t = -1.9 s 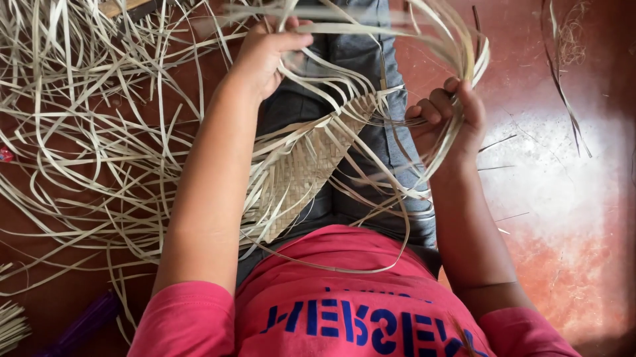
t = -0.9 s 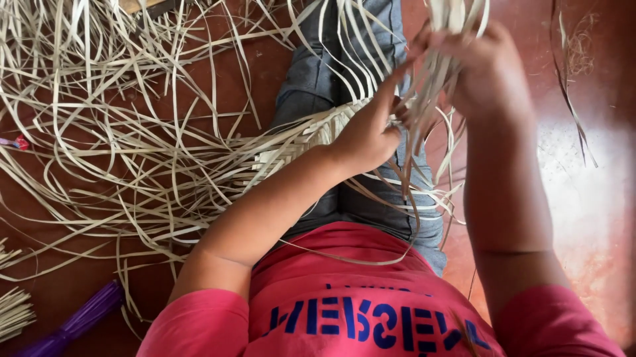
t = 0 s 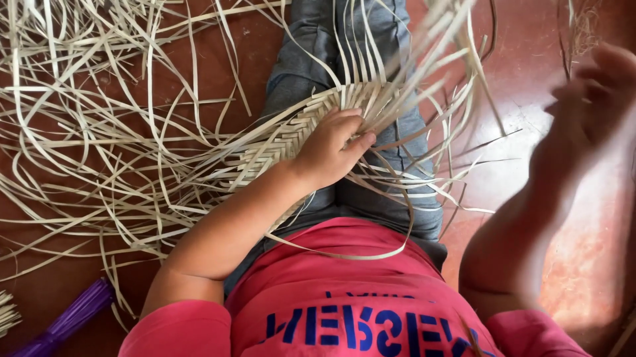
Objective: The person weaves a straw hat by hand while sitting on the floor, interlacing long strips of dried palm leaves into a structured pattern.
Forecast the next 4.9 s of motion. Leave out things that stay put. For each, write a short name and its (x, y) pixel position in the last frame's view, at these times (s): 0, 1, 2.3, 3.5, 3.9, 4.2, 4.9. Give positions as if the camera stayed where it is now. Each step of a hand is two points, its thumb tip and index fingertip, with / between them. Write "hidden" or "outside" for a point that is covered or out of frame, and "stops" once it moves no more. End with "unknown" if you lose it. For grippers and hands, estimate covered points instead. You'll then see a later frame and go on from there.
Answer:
partly woven palm-leaf hat piece: (303, 144) (305, 147) (291, 143) (321, 93) (322, 99) (331, 84) (325, 67)
left hand: (373, 137)/(365, 137) (357, 163)/(369, 166) (328, 176)/(336, 156) (290, 154)/(295, 120) (349, 55)/(328, 23) (351, 50)/(340, 45) outside
right hand: (526, 99)/(538, 84) (487, 34)/(480, 40) (332, 103)/(323, 74) (344, 105)/(372, 50) (372, 102)/(381, 83) (361, 163)/(355, 157) (334, 141)/(350, 120)

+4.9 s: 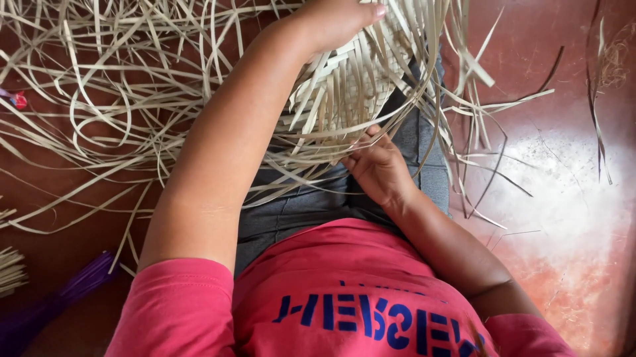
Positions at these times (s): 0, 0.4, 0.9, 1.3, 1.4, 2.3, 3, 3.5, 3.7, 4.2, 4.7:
partly woven palm-leaf hat piece: (353, 79) (358, 106) (351, 109) (348, 119) (347, 121) (350, 129) (342, 140) (336, 129) (326, 119) (314, 124) (345, 129)
left hand: (387, 10)/outside (380, 69)/(380, 64) (365, 80)/(359, 63) (365, 104)/(365, 89) (366, 98)/(361, 85) (400, 72)/(362, 72) (390, 80)/(350, 88) (377, 52)/(358, 71) (383, 162)/(391, 140) (364, 182)/(379, 163) (404, 69)/(418, 61)
right hand: (352, 152)/(371, 134) (327, 179)/(325, 173) (331, 170)/(331, 154) (361, 143)/(368, 132) (362, 143)/(368, 132) (437, 202)/(446, 183) (469, 224)/(450, 217) (390, 106)/(400, 70) (371, 71)/(369, 37) (344, 64)/(366, 67) (391, 126)/(439, 68)

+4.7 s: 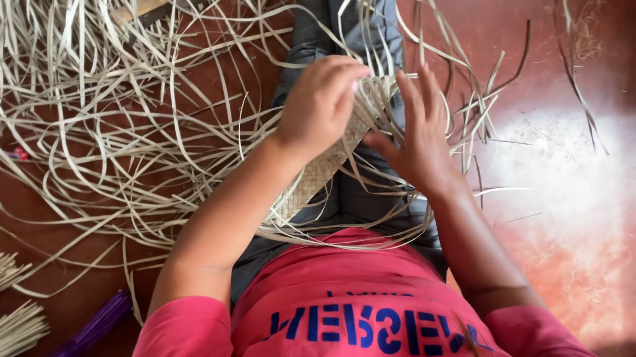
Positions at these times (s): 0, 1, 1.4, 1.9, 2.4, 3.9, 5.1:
partly woven palm-leaf hat piece: (316, 151) (324, 154) (322, 154) (317, 162) (314, 167) (324, 146) (319, 144)
left hand: (361, 86)/(374, 78) (391, 145)/(397, 104) (391, 146)/(398, 107) (389, 155)/(395, 116) (390, 98)/(391, 90) (395, 97)/(387, 88) (400, 101)/(395, 93)
right hand: (364, 138)/(396, 80) (435, 192)/(435, 158) (395, 239)/(399, 232) (541, 160)/(562, 169) (598, 115)/(610, 162) (399, 89)/(400, 86) (406, 96)/(416, 101)

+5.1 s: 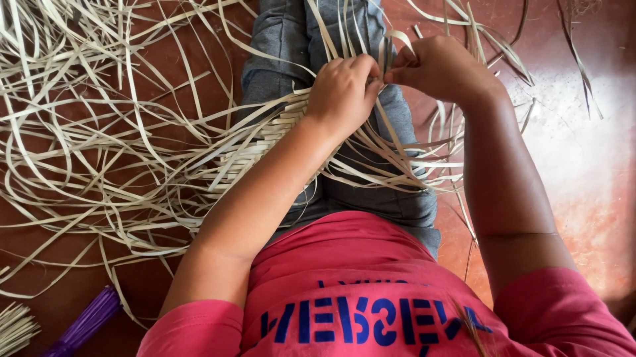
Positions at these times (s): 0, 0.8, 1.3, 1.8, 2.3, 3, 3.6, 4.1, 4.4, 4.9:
left hand: (380, 84)/(374, 75) (380, 80)/(372, 82) (379, 80)/(371, 84) (379, 80)/(370, 93) (376, 85)/(376, 90) (378, 95)/(372, 90) (370, 91)/(374, 95) (378, 89)/(365, 99) (382, 93)/(374, 94) (381, 91)/(368, 97)
right hand: (387, 78)/(398, 82) (387, 93)/(386, 91) (405, 77)/(405, 58) (391, 91)/(396, 87) (383, 92)/(388, 87) (389, 94)/(386, 91) (386, 95)/(385, 90) (384, 104)/(389, 100) (380, 96)/(386, 97) outside/(547, 31)

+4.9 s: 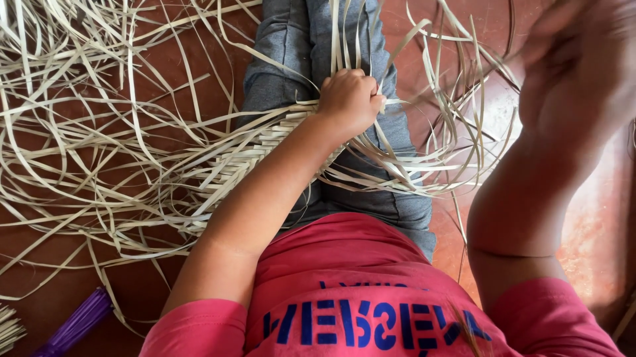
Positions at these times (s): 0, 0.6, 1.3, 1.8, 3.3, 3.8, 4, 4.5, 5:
partly woven palm-leaf hat piece: (298, 142) (305, 139) (304, 140) (303, 141) (302, 140) (301, 132) (298, 133) (293, 133) (286, 134)
left hand: (382, 98)/(369, 104) (386, 97)/(375, 100) (390, 99)/(374, 98) (385, 96)/(373, 100) (385, 97)/(374, 97) (381, 92)/(377, 93) (382, 93)/(374, 94) (387, 86)/(378, 86) (392, 78)/(386, 80)
right hand: (563, 15)/(546, 45) (419, 100)/(415, 90) (397, 93)/(393, 85) (394, 92)/(401, 87) (390, 92)/(401, 80) (386, 13)/(387, 3) unknown

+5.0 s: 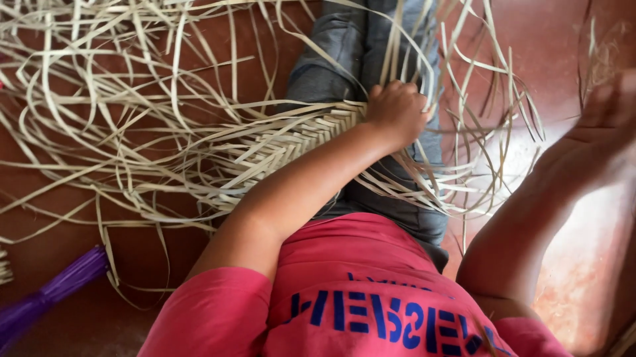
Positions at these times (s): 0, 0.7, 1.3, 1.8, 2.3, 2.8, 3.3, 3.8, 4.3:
partly woven palm-leaf hat piece: (323, 147) (298, 150) stops
long single palm-leaf strip: hidden hidden hidden (260, 47) (293, 66) outside outside (412, 36) outside
left hand: (429, 112)/(421, 112) (396, 56)/(397, 57) (267, 53)/(265, 34) (222, 84)/(236, 82) (279, 74)/(284, 66) outside outside outside (292, 16)/outside
right hand: (629, 94)/outside outside (276, 42)/(275, 50) (303, 43)/(300, 45) (264, 34)/(266, 40) (288, 21)/(293, 24) outside (601, 111)/(579, 113) (517, 71)/(509, 62)

